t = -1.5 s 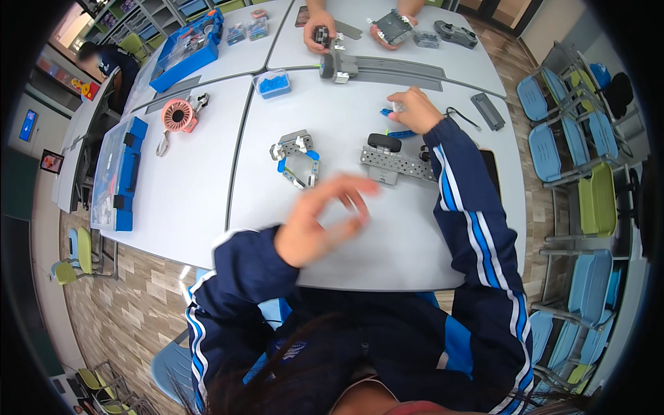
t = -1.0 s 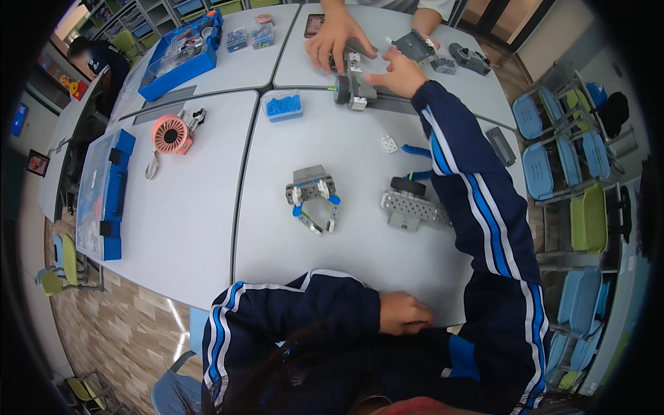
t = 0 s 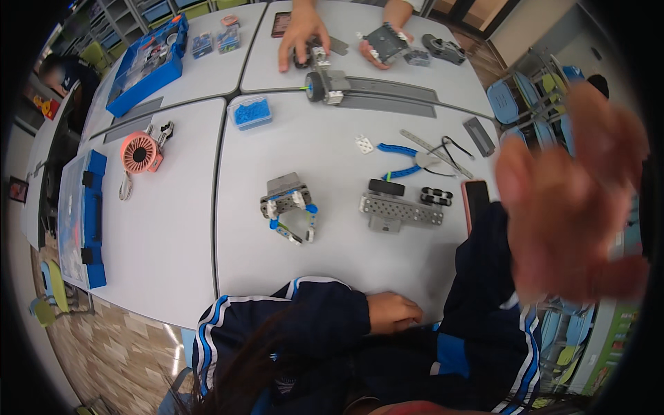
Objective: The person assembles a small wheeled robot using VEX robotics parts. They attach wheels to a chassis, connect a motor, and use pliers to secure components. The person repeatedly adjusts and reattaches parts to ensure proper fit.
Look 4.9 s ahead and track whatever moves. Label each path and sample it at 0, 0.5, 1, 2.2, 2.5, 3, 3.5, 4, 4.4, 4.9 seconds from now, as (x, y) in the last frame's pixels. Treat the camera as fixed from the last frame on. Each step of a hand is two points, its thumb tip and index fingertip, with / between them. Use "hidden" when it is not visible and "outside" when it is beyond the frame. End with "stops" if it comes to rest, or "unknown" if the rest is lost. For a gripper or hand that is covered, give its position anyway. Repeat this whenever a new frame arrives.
left hand: (408, 324)/(414, 321) (404, 310)/(411, 309) (407, 312)/(415, 310) (404, 322)/(418, 314) (402, 325)/(418, 312) (300, 177)/(311, 163) (295, 262)/(305, 251) (322, 304)/(329, 296) (354, 316)/(360, 309) (365, 298)/(368, 293)
right hand: (633, 224)/(611, 119) (577, 390)/(592, 371) unknown

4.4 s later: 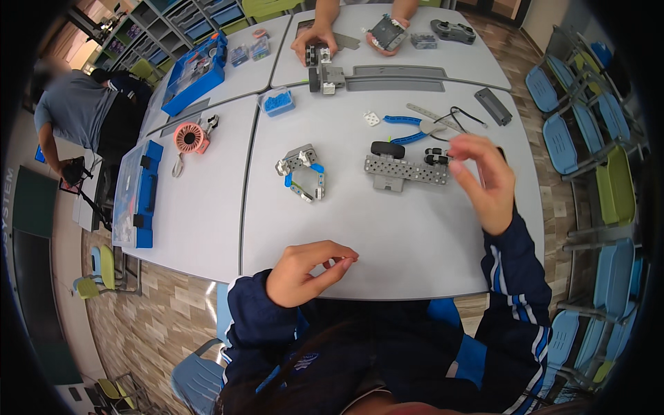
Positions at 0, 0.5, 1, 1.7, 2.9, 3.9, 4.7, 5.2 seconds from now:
gray perforated chassis beam with two wheels and motor: (405, 169) (405, 169) (405, 169) (408, 186) (393, 186) (370, 118) (385, 188) (388, 210)
blue-handled pliers: (419, 127) (419, 127) (419, 127) (419, 127) (419, 127) (419, 118) (437, 118) (437, 118)
left hand: (345, 262)/(352, 256) (367, 256)/(373, 252) (403, 244)/(401, 243) (391, 217)/(373, 168) (384, 218)/(359, 172) (384, 141)/(341, 120) (390, 218)/(362, 172) (394, 207)/(391, 176)
right hand: (453, 166)/(455, 144) (425, 209)/(421, 197) (417, 201)/(419, 194) (433, 198)/(441, 163) (422, 205)/(447, 144) (413, 123)/(411, 87) (422, 191)/(403, 174) (404, 189)/(384, 187)

